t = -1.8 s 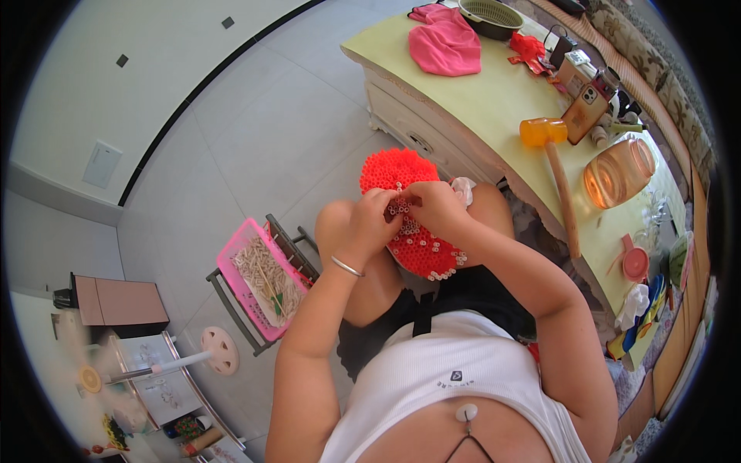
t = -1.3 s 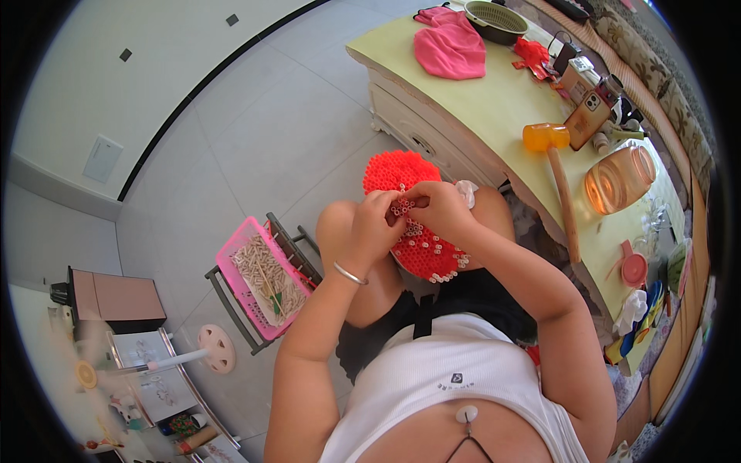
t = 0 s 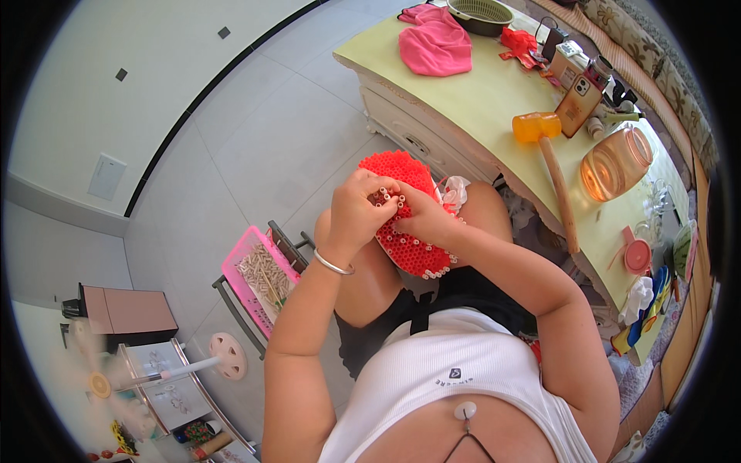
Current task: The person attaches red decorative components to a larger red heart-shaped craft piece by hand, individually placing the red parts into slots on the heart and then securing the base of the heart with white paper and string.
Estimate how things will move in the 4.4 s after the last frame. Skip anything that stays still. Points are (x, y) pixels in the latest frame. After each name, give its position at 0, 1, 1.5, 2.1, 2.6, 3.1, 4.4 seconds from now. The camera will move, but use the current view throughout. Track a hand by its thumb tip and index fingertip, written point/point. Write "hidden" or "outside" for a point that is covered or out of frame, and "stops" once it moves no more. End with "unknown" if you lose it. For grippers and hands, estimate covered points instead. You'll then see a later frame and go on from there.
bunch of red tubes with white tips: (386, 200) (391, 193) (475, 95) (568, 133) (632, 134) (613, 121) (593, 138)
left hand: (393, 199)/(394, 186) (372, 229)/(366, 203) (374, 217)/(365, 192) (412, 184)/(401, 134) (513, 208)/(515, 167) (489, 199)/(502, 195) (473, 198)/(480, 190)
right hand: (395, 215)/(381, 189) (377, 206)/(369, 190) outside unknown

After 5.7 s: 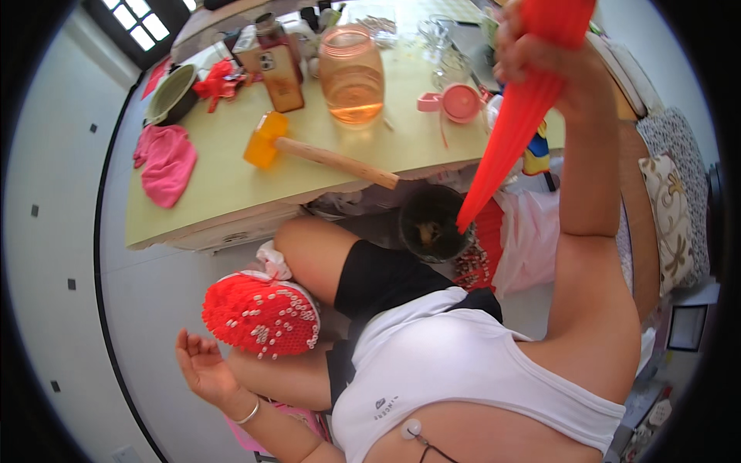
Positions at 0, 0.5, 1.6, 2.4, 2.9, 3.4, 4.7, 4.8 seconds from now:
bunch of red tubes with white tips: (519, 116) (473, 204) (505, 265) hidden hidden hidden hidden hidden
bunch of red tubes with white tips: hidden hidden hidden hidden (76, 360) hidden (210, 346) (205, 347)
left hand: (180, 349)/(183, 328) (178, 346)/(181, 330) (191, 359)/(193, 348) (229, 325)/(224, 323) unknown
right hand: (526, 53)/(509, 36) (463, 209)/(464, 199) (514, 253)/(512, 251) (417, 257)/(415, 252) (120, 382)/(114, 373) unknown

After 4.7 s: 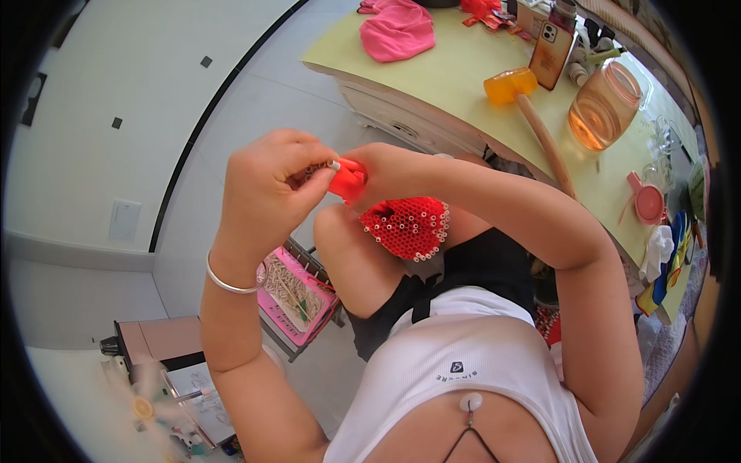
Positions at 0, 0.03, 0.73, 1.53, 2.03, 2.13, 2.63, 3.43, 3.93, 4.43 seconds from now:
bunch of red tubes with white tips: (348, 181) (344, 178) (358, 75) (481, 88) (620, 100) hidden (639, 233) (534, 322) (552, 328) hidden
left hand: (323, 168)/(327, 159) (320, 164)/(323, 153) (395, 189)/(370, 146) (459, 258)/(471, 240) (472, 267)/(495, 240) (472, 259)/(489, 233) (371, 219)/(384, 206) (346, 207)/(355, 195) (345, 232)/(343, 218) (381, 226)/(379, 217)
right hand: (352, 207)/(341, 182) (349, 207)/(340, 182) (293, 102)/(293, 98) outside unknown

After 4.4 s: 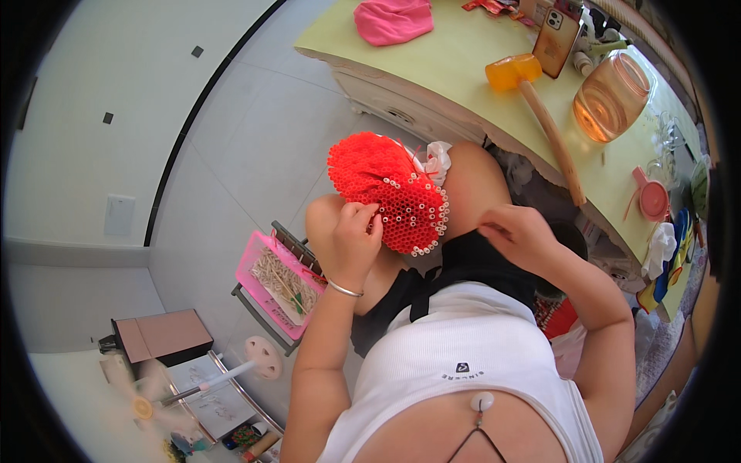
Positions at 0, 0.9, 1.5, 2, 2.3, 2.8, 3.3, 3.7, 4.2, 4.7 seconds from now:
bunch of red tubes with white tips: hidden hidden (346, 214) (358, 229) (353, 205) (419, 169) (556, 100) (360, 85) outside hidden
left hand: (378, 216)/(376, 207) (374, 222)/(370, 216) (348, 219)/(345, 210) (358, 230)/(360, 220) (303, 195)/(304, 174) (399, 186)/(405, 176) (371, 168)/(370, 160) (236, 87)/(224, 57) (411, 233)/(424, 203) (408, 242)/(395, 190)
right hand: (484, 232)/(484, 225) (388, 225)/(384, 221) (354, 216)/(340, 193) (359, 233)/(344, 225) (339, 225)/(337, 217) unknown

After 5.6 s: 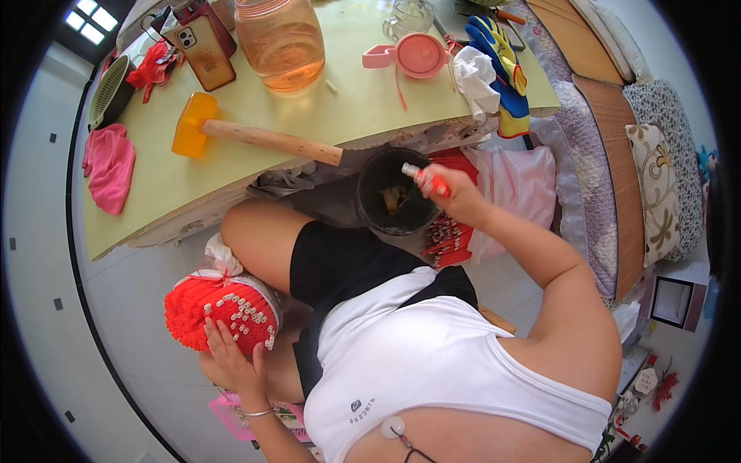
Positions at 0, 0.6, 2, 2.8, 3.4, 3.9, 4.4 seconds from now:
bunch of red tubes with white tips: (433, 183) (468, 231) hidden hidden hidden hidden hidden
bunch of red tubes with white tips: hidden hidden (159, 343) (146, 178) (126, 346) (125, 312) (137, 316)
left hand: (259, 341)/(218, 321) (261, 344)/(221, 322) (143, 346)/(134, 340) (243, 291)/(244, 279) (90, 372)/(77, 360) (252, 315)/(244, 305) (231, 324)/(227, 320)
right hand: (422, 191)/(421, 183) (479, 225)/(477, 225) (169, 347)/(157, 338) unknown

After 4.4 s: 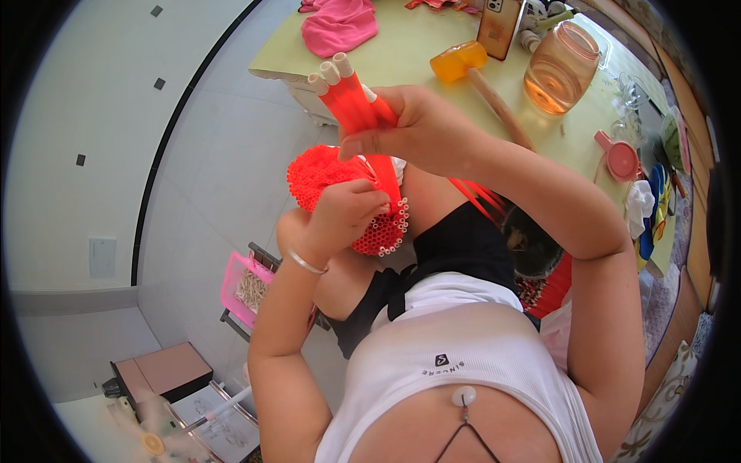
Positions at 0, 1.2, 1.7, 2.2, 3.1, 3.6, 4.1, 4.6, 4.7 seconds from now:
bunch of red tubes with white tips: (362, 119) (354, 141) (363, 30) (665, 185) (584, 252) (600, 248) (513, 293) stops
left hand: (383, 208)/(384, 202) (388, 225)/(376, 211) (383, 239)/(381, 230) (361, 247)/(363, 239) (359, 232)/(360, 228) stops
right hand: (347, 148)/(343, 134) (333, 172)/(338, 152) (283, 9)/(283, 10) unknown

